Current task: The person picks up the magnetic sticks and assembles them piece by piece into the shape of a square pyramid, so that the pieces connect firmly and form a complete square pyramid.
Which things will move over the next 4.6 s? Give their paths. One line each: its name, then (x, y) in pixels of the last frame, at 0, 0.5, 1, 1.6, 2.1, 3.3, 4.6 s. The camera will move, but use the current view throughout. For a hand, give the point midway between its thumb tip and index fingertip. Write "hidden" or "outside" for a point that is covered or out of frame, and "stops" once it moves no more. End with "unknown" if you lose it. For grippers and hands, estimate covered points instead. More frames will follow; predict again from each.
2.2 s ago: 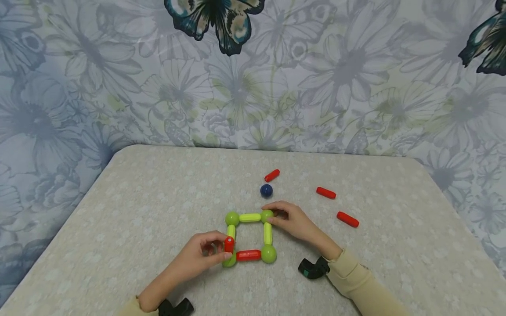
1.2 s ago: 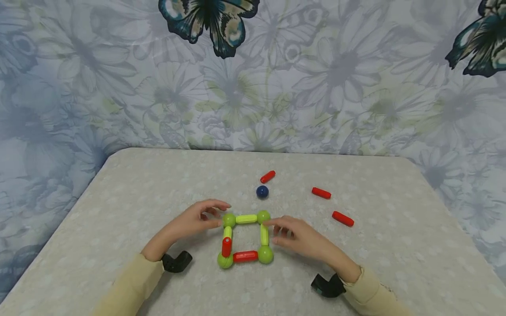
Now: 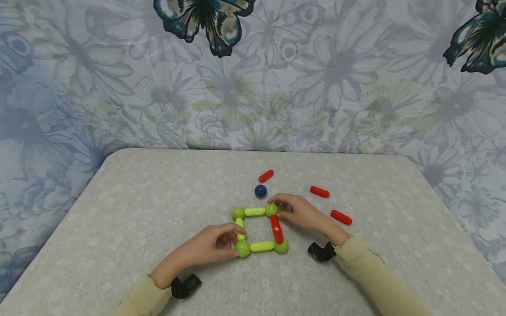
red magnetic stick: (266, 176) (266, 176) (265, 177) (273, 178) (238, 228) (282, 229) (282, 229)
left hand: (237, 244) (235, 241) (233, 242) (233, 241) (232, 242) (224, 208) (234, 238)
right hand: (266, 211) (267, 183) (263, 178) (268, 170) (229, 221) (269, 239) (307, 188)

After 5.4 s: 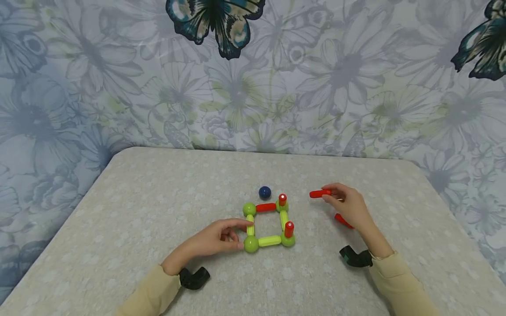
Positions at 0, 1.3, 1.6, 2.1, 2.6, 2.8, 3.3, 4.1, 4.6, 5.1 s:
red magnetic stick: (282, 200) (282, 200) (282, 200) (282, 199) (267, 203) (259, 202) (251, 198) stops
red magnetic stick: (289, 230) (289, 230) (289, 230) (289, 230) (294, 222) (289, 211) (281, 196) stops
red magnetic stick: (320, 193) (253, 233) (253, 233) (253, 233) (275, 251) (283, 244) (289, 225) stops
red magnetic stick: (344, 221) (344, 221) (344, 221) (344, 221) (344, 221) (344, 221) (344, 221) (338, 207) (304, 202) (254, 229)
left hand: (242, 234) (241, 234) (241, 234) (243, 209) (244, 230) (244, 239) (247, 235) stops
right hand: (316, 193) (244, 229) (257, 220) (279, 236) (284, 230) (280, 218) (293, 202) (332, 207) (300, 196) (246, 224)

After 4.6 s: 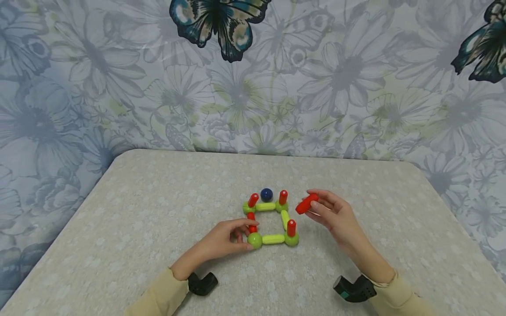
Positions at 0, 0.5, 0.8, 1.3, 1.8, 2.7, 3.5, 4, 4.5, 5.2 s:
red magnetic stick: (253, 200) (253, 200) (253, 200) (253, 200) (253, 200) (253, 200) (258, 205) (258, 208) stops
red magnetic stick: (283, 197) (283, 197) (283, 197) (283, 197) (283, 197) (283, 197) (276, 204) stops
red magnetic stick: (307, 204) (257, 230) (258, 229) (257, 230) (259, 226) stops
dark blue magnetic ball: (266, 195) (266, 195) (266, 195) (266, 195) (266, 195) (266, 195) (266, 195) (266, 195) (269, 187) (267, 210)
left hand: (250, 235) (249, 235) (248, 235) (248, 235) (254, 229) (245, 209) (253, 207) (253, 210) stops
right hand: (302, 198) (248, 226) (248, 227) (273, 218) (279, 226) (282, 206) (267, 205) (266, 188) (260, 188) (259, 210)

